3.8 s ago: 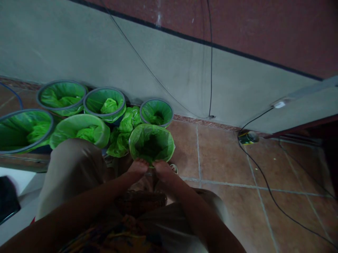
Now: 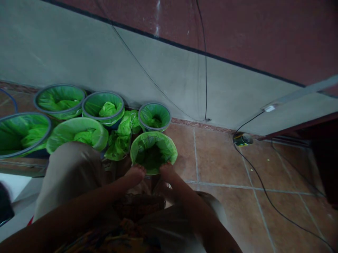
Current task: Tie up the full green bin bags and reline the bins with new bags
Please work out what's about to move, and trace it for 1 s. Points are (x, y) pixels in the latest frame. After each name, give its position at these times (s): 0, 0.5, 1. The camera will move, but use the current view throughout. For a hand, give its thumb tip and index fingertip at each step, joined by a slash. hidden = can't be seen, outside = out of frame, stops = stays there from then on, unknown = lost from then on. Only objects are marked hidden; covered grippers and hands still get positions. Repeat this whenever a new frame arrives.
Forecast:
left hand: (141, 175)/(143, 176) (132, 163)/(141, 160) (153, 178)/(156, 176)

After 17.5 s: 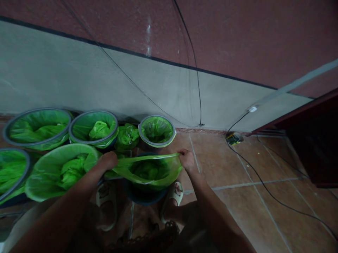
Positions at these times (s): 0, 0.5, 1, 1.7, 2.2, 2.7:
green bin bag: (148, 171) (147, 173) (148, 174) (149, 179) stops
right hand: (180, 156)/(176, 153) (175, 167)/(173, 166) (174, 176)/(171, 175) (163, 177)/(165, 177) (152, 182)/(155, 174) unknown

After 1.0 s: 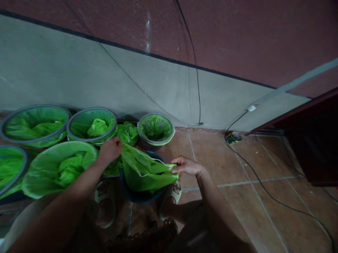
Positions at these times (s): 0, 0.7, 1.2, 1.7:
left hand: (119, 144)/(121, 145) (136, 156)/(130, 156) (133, 161)/(134, 162) (131, 152)/(136, 153)
right hand: (172, 173)/(169, 172) (161, 174)/(163, 174) (150, 180)/(154, 172) unknown

